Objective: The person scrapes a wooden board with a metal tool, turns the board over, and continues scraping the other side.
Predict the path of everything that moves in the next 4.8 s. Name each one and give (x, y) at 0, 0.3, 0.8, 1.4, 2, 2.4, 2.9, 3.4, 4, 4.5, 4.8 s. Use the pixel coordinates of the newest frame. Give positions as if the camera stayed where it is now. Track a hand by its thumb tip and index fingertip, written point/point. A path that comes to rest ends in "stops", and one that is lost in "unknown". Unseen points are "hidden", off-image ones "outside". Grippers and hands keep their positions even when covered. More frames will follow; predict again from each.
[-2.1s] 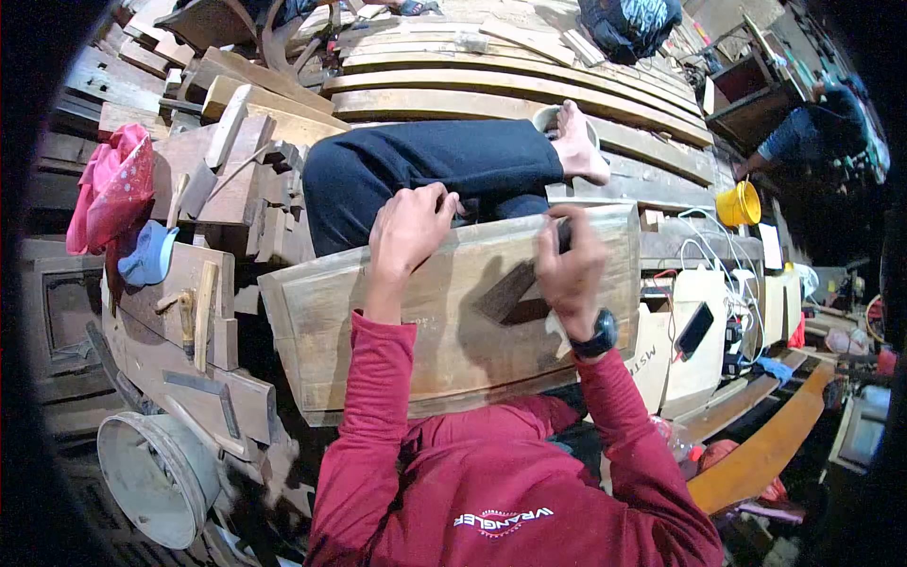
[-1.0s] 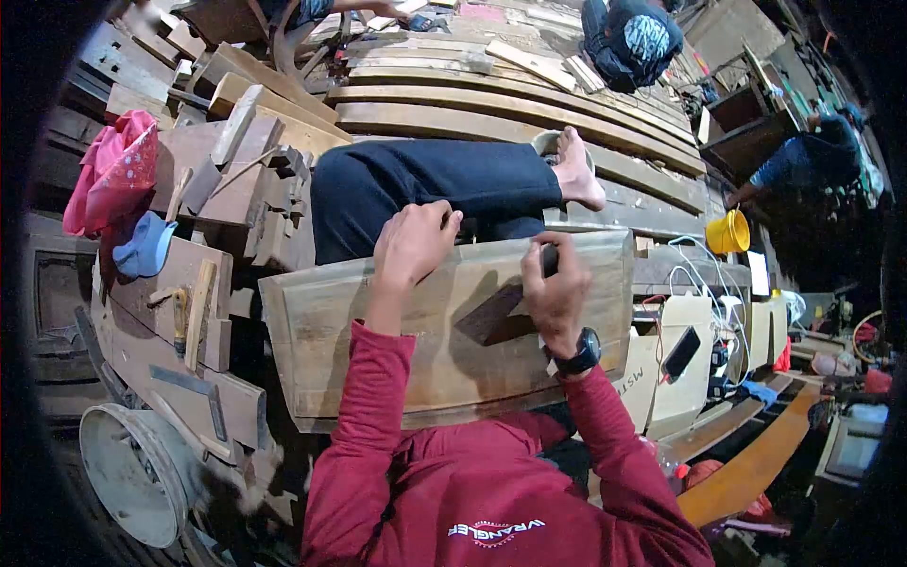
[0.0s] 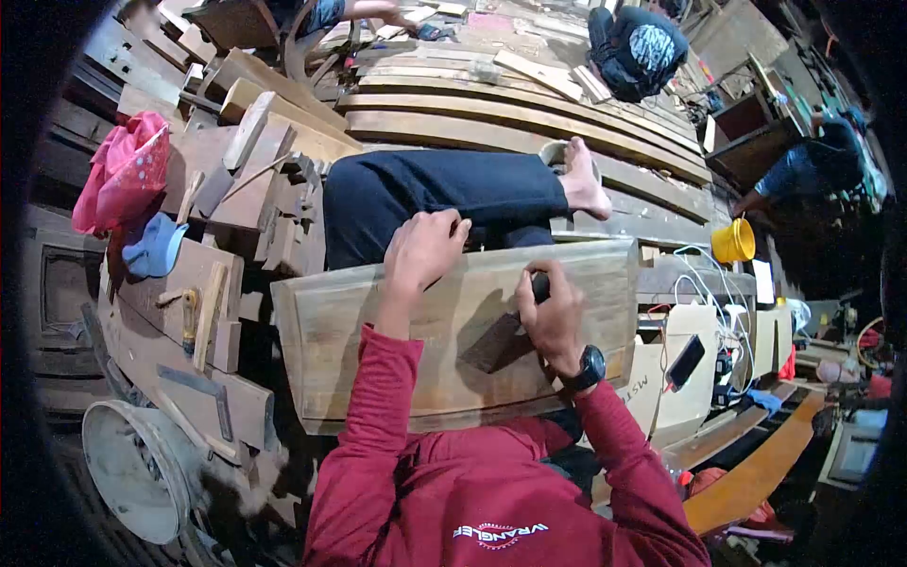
wooden board: (456, 336) (457, 337) (458, 337) (511, 333) (505, 332) (483, 332) (468, 335) (459, 335) stops
metal scraper with black handle: (516, 318) (532, 310) (547, 304) (518, 331) (562, 277) (549, 285) (511, 328) (558, 283) (511, 316) (624, 303) (595, 330)
right hand: (526, 276)/(532, 268) (557, 272)/(563, 264) (571, 259)/(575, 252) (530, 288)/(541, 279) (571, 238)/(580, 237) (577, 244)/(581, 241) (518, 286)/(523, 283) (589, 240)/(595, 241) (528, 273)/(542, 275) (673, 290)/(668, 304) (624, 329)/(625, 336)

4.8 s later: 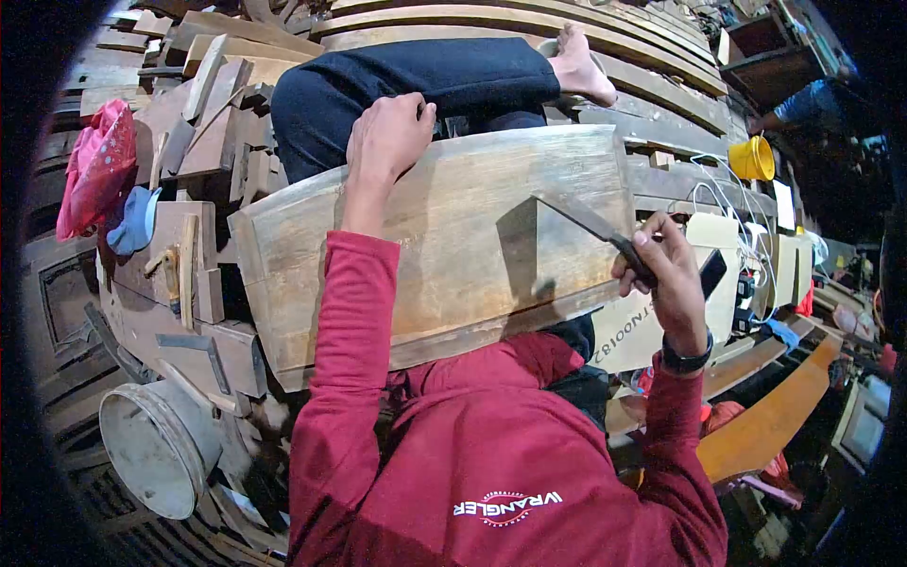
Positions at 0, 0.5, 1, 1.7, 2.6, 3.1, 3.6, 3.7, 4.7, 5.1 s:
metal scraper with black handle: (601, 230) (561, 242) (539, 281) (486, 267) (486, 223) (484, 256) (442, 206) (445, 209) (469, 202) (470, 212)
left hand: (432, 103)/(417, 113) (436, 103)/(419, 114) (420, 126)/(405, 133) (409, 121)/(394, 137) (400, 127)/(386, 144) (404, 128)/(394, 149) (390, 123)/(382, 142) (388, 126)/(379, 143) (405, 122)/(395, 144) (404, 124)/(392, 144)
right hand: (638, 229)/(640, 238) (585, 264)/(580, 254) (547, 322)/(545, 289) (494, 306)/(485, 259) (486, 269)/(477, 223) (490, 296)/(479, 247) (452, 258)/(440, 206) (457, 273)/(444, 221) (476, 246)/(466, 200) (475, 255)/(464, 205)

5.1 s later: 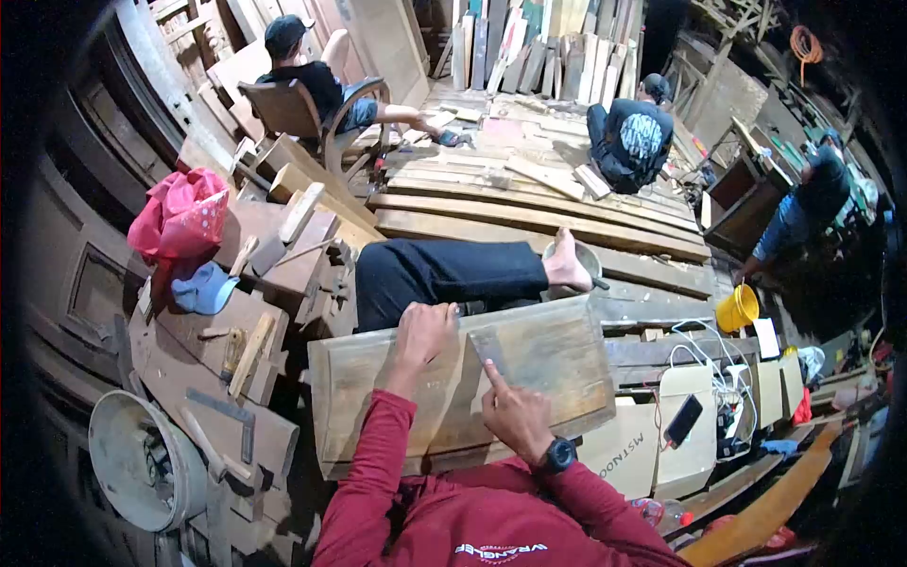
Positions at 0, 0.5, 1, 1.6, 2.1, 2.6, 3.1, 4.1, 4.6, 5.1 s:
metal scraper with black handle: (492, 364) (487, 371) (491, 383) (487, 372) (497, 374) (500, 365) (509, 393) (493, 386) (492, 406) (491, 376)
right hand: (492, 392)/(489, 360) (490, 401)/(487, 370) (490, 414)/(488, 377) (489, 405)/(482, 377) (498, 401)/(494, 370) (507, 396)/(503, 368) (512, 424)/(509, 393) (491, 420)/(489, 384) (493, 442)/(491, 406) (489, 413)/(493, 372)

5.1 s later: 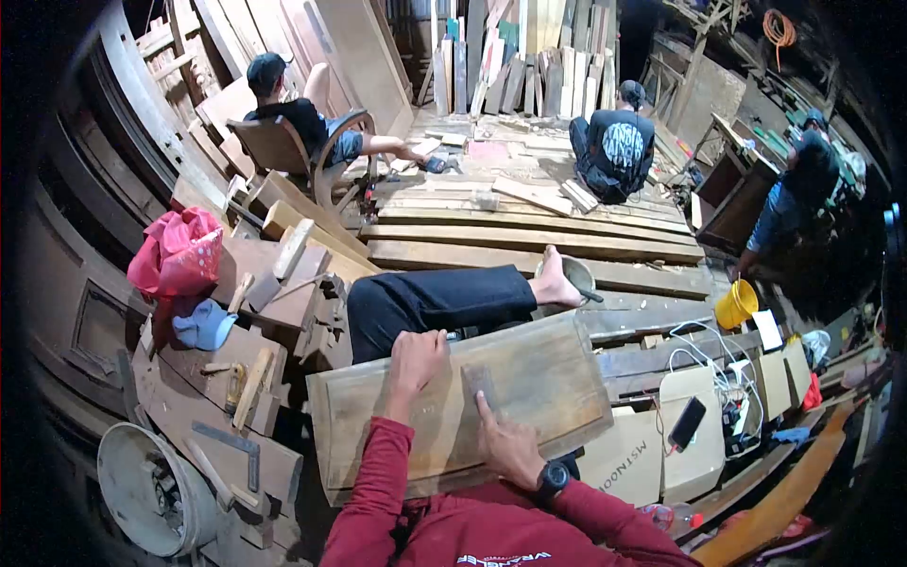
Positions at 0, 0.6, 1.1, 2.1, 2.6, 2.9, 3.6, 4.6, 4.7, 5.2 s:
wooden board: (459, 408) (460, 408) (460, 405) (459, 406) (457, 409) (456, 411) (456, 408) (492, 405) stops
metal scraper with black handle: (483, 397) (484, 426) (476, 387) (487, 410) (492, 380) (493, 400) (497, 417) (537, 409) (534, 408) (514, 421)
right hand: (484, 433)/(485, 393) (481, 457)/(484, 417) (476, 427)/(480, 379) (489, 439)/(490, 401) (494, 408)/(491, 377) (497, 428)/(492, 396) (508, 440)/(498, 414) (547, 422)/(553, 423) (545, 424)/(552, 424) (516, 437)/(527, 433)

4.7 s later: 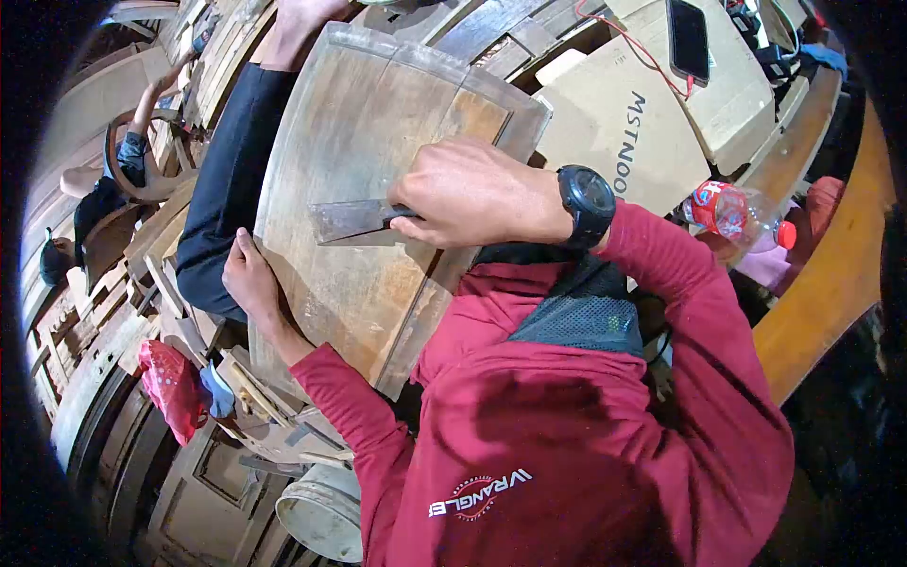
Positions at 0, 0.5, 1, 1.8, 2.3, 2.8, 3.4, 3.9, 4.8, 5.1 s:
wooden board: (380, 198) (372, 208) (320, 279) (318, 295) (316, 289) (319, 283) (324, 285) (321, 286) (352, 243) (309, 261)
metal scraper with black handle: (371, 215) (360, 265) (314, 253) (298, 241) (316, 255) (332, 271) (324, 252) (353, 272) (443, 27) (435, 41)
left hand: (240, 227)/(244, 232) (238, 229)/(245, 231) (227, 240)/(244, 247) (224, 249)/(244, 252) (224, 246)/(241, 249) (226, 247)/(248, 253) (228, 245)/(250, 251) (224, 251)/(247, 254) (202, 274)/(215, 270) (212, 331)/(220, 331)
right hand: (408, 223)/(430, 201) (380, 288)/(393, 262) (339, 279)/(354, 256) (325, 270)/(343, 246) (338, 284)/(354, 259) (357, 298)/(378, 272) (352, 284)/(373, 256) (378, 297)/(400, 267) (446, 55)/(457, 48) (437, 67)/(461, 66)

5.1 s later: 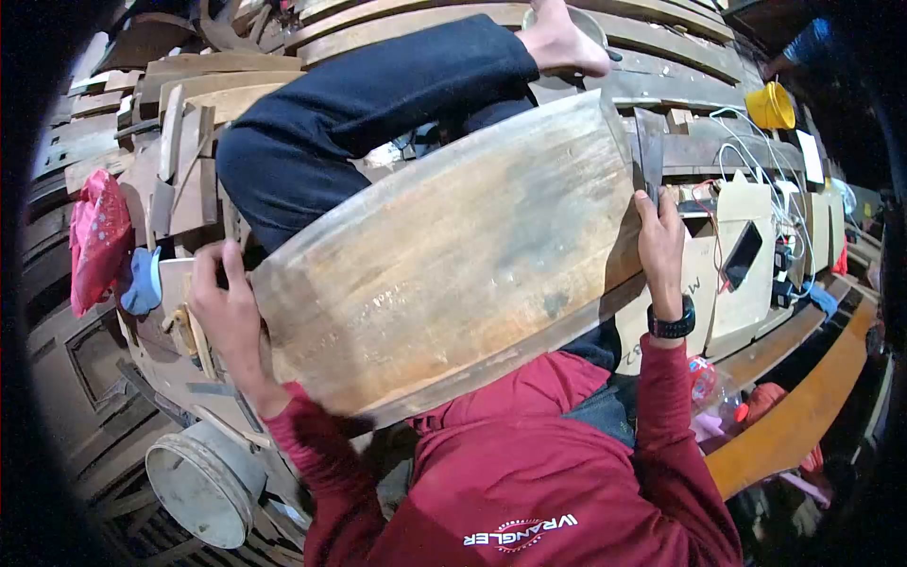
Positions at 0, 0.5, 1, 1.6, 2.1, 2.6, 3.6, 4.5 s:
wooden board: (451, 261) (405, 227) (126, 128) (108, 458) (174, 447) (216, 373) (228, 415) (179, 359)
metal scraper with black handle: (651, 170) (720, 8) hidden hidden hidden hidden hidden hidden
left hand: (237, 240)/(240, 246) (183, 328)/(201, 332) (237, 382)/(226, 342) (355, 330)/(353, 258) (318, 363)/(320, 304) (229, 378)/(229, 318) (87, 226)/(93, 190) (101, 341)/(117, 282)
right hand: (643, 190)/(646, 198) (718, 65)/(721, 50) unknown

